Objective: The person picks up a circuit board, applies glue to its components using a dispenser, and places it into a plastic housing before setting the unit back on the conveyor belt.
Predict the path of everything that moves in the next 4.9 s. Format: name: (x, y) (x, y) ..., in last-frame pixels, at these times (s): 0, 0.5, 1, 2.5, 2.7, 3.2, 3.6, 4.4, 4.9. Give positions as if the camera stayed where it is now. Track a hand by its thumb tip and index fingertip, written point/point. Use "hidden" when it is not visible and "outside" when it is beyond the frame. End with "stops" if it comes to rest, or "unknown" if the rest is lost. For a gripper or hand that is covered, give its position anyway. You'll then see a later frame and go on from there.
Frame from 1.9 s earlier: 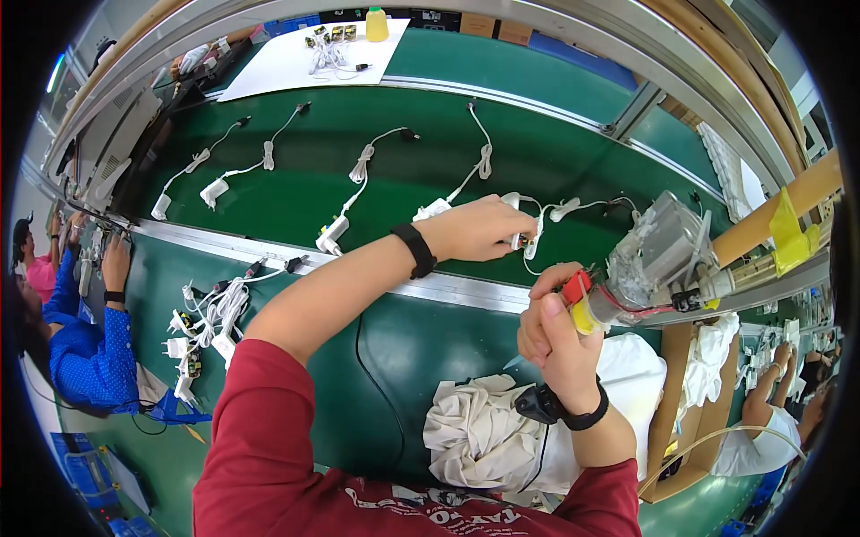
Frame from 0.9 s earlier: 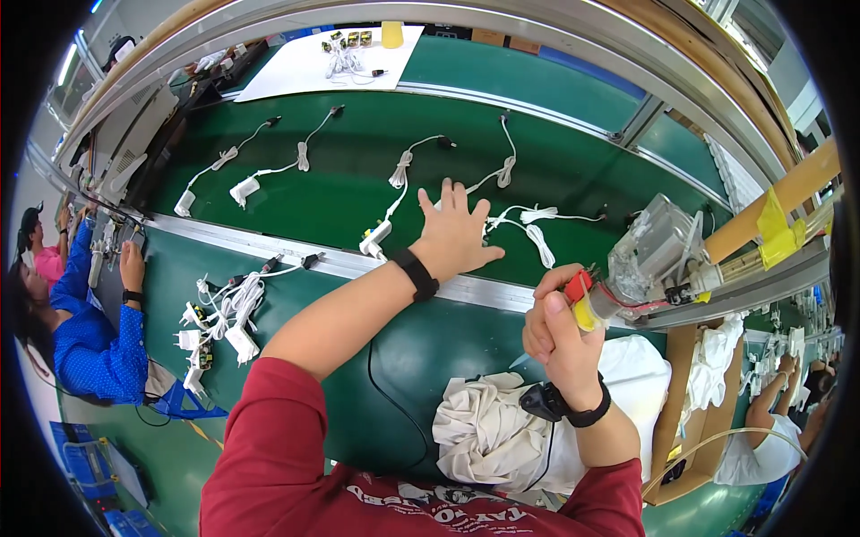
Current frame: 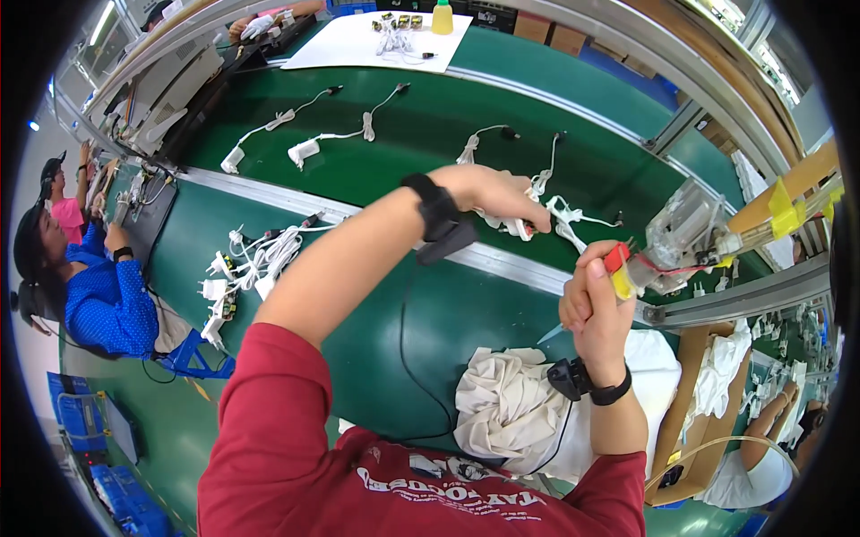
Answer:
glue dispenser with blue nozzle: (634, 273) (619, 289) (606, 285) (607, 217) (597, 214) (597, 210) (592, 212) (576, 220) (570, 221)
bunch of white corded adapters: (520, 224) (248, 300) (249, 318) hidden hidden hidden hidden hidden hidden
white power adapter with cord: (508, 219) (244, 282) (262, 297) hidden hidden hidden hidden hidden hidden
white power adapter with cord: (420, 199) (420, 199) (420, 199) (525, 294) (524, 289) (521, 280) (519, 272) (518, 265) (515, 260)
left hand: (541, 236)/(521, 223) (269, 315)/(262, 281) (270, 327)/(244, 284) (530, 297)/(543, 280) (529, 294)/(543, 275) unknown
right hand: (597, 258)/(584, 262) (581, 270)/(568, 274) (567, 268)/(555, 272) (583, 202)/(576, 208) (577, 203)/(574, 210) (580, 198)/(575, 209) (579, 200)/(572, 211) (568, 211)/(558, 216) (566, 214)/(552, 215)

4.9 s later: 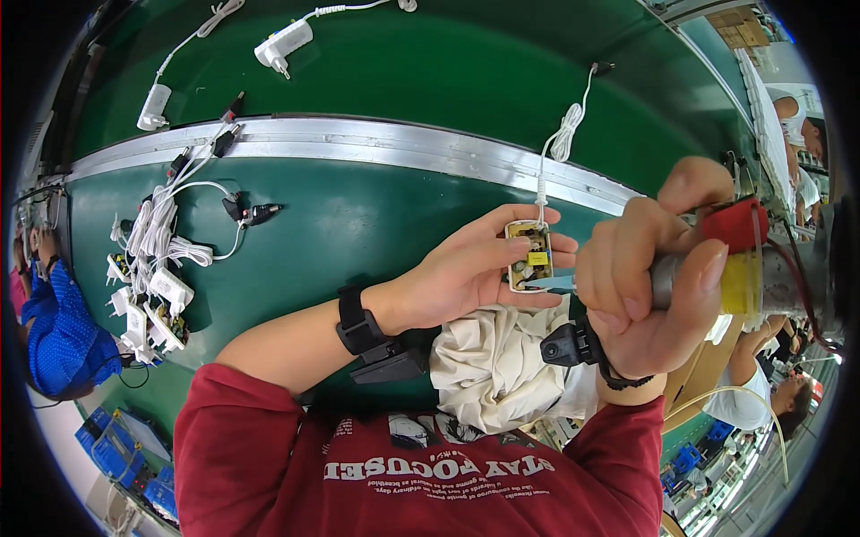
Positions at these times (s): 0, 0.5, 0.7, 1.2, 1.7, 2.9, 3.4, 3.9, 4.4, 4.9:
glue dispenser with blue nozzle: (742, 278) (799, 341) (801, 356) (814, 340) (822, 310) (800, 259) (796, 298) (788, 296) (777, 324) (787, 315)
white power adapter with cord: (529, 255) (664, 200) (679, 191) (714, 168) stops
white power adapter with cord: (284, 44) (284, 44) (284, 44) (346, 9) (564, 292) hidden (547, 272) (545, 269) (556, 280) (558, 275)
left hand: (526, 238)/(556, 216) (628, 183)/(635, 142) (591, 131)/(584, 89) (353, 32)/(328, 5) (567, 262)/(570, 214) unknown
right hand: (737, 248)/(672, 200) (804, 319)/(744, 230) (805, 328)/(753, 255) (820, 316)/(781, 265) (821, 263)/(782, 223) (783, 205)/(748, 202) (790, 253)/(736, 237) (782, 238)/(727, 226) (780, 304)/(714, 246) (796, 290)/(721, 222)

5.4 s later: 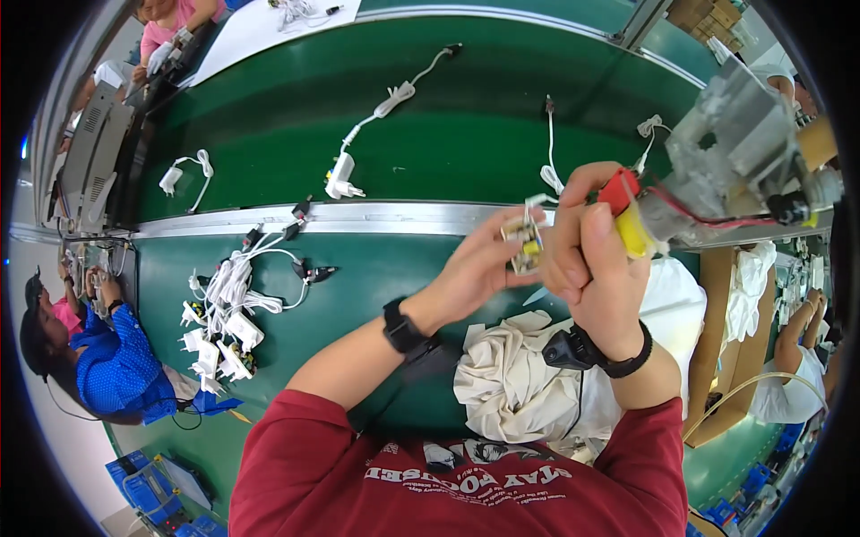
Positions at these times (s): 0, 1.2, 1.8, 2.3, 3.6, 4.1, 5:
glue dispenser with blue nozzle: (640, 228) (666, 214) (579, 203) (586, 204) (542, 248) (538, 251) (562, 233)
white power adapter with cord: (524, 244) (506, 158) stops
white power adapter with cord: (341, 176) (496, 293) (467, 280) (470, 285) (454, 275) stops
left hand: (524, 239)/(540, 211) (509, 280)/(508, 251) (503, 300)/(519, 266) (503, 300)/(519, 269) (479, 268)/(506, 258) unknown
right hand: (612, 203)/(571, 195) (620, 183)/(590, 188) (539, 182)/(537, 191) (543, 182)/(539, 189) (505, 242)/(503, 229) (503, 240)/(508, 238) (529, 223)/(514, 211)

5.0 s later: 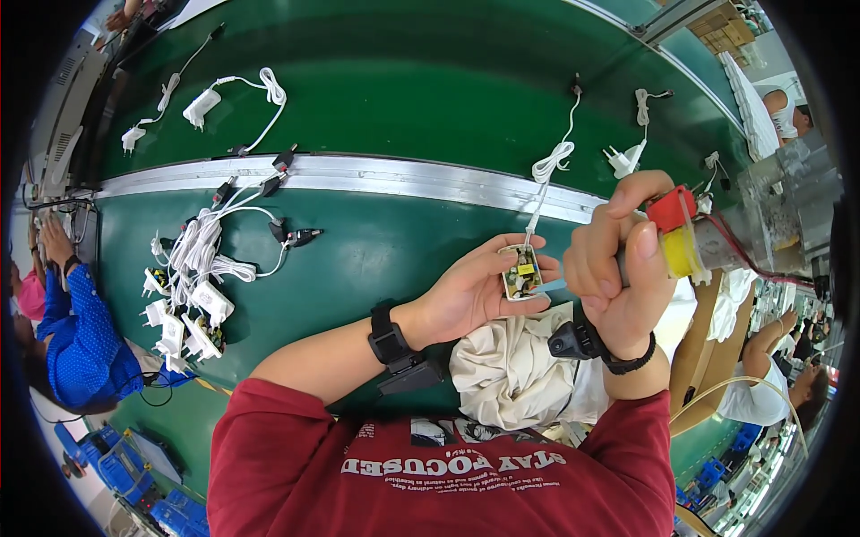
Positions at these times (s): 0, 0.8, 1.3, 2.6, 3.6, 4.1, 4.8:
glue dispenser with blue nozzle: (685, 247) (688, 254) (701, 241) (769, 303) (759, 304) (754, 273) (696, 224)
white power adapter with cord: (520, 271) (516, 279) (521, 274) (629, 159) (597, 148) stops
white power adapter with cord: (202, 106) (202, 106) (202, 106) (202, 106) hidden (573, 310) (537, 289)
left hand: (514, 249)/(542, 242) (512, 256)/(537, 248) (516, 253)/(540, 246) (644, 188)/(650, 138) outside (554, 265)/(551, 245) (539, 298)/(559, 255)
right hand: (659, 229)/(618, 204) (659, 227)/(620, 216) (677, 205)/(638, 201) (747, 278)/(727, 282) (736, 278)/(715, 282) (725, 241)/(705, 246) (663, 185)/(638, 192)

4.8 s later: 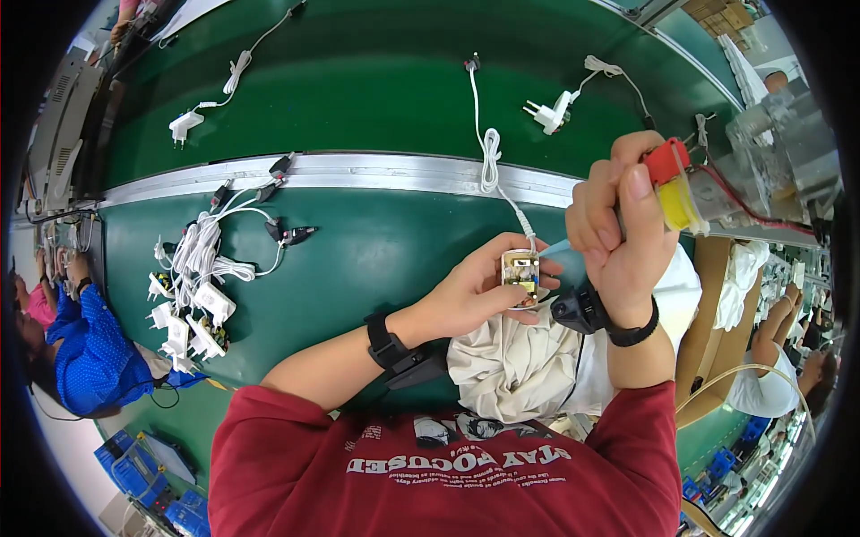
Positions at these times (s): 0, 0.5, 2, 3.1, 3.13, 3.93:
glue dispenser with blue nozzle: (683, 201) (677, 199) (647, 254) (719, 336) (718, 346) (677, 457)
white power adapter with cord: (520, 278) (516, 275) (516, 267) (562, 159) (560, 147) (512, 131)
white power adapter with cord: (185, 125) (185, 125) (185, 125) (185, 125) (185, 125) (179, 190)
left hand: (527, 288)/(548, 243) (522, 284)/(541, 243) (508, 261)/(534, 232) (571, 184)/(582, 138) (576, 169)/(580, 117) (198, 198)/(184, 160)
right hand: (640, 159)/(616, 170) (640, 161)/(610, 163) (599, 236)/(583, 224) (671, 341)/(648, 315) (671, 349)/(649, 325) (605, 444)/(579, 424)

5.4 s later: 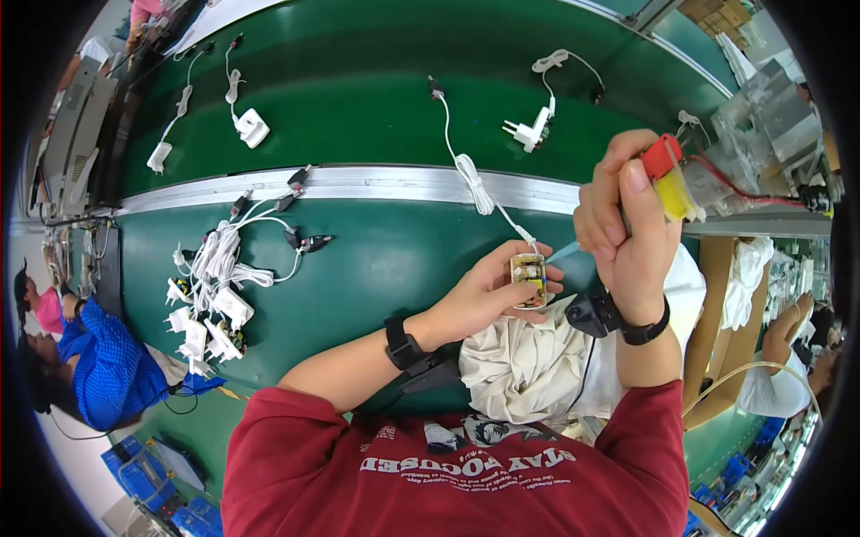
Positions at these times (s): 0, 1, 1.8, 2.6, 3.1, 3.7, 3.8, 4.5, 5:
glue dispenser with blue nozzle: (679, 192) (658, 191) (652, 214) (654, 213) (652, 215) (655, 210) (656, 206) (660, 200) (640, 222)
white power adapter with cord: (528, 281) hidden (521, 268) (520, 270) (519, 270) (522, 268) (523, 269) (526, 275) (513, 263)
right hand: (635, 157)/(612, 164) (614, 162)/(598, 169) (601, 190)/(578, 181) (609, 186)/(587, 187) (604, 191)/(585, 188) (604, 188)/(585, 186) (613, 179)/(591, 182) (621, 166)/(602, 177) (601, 191)/(585, 204)

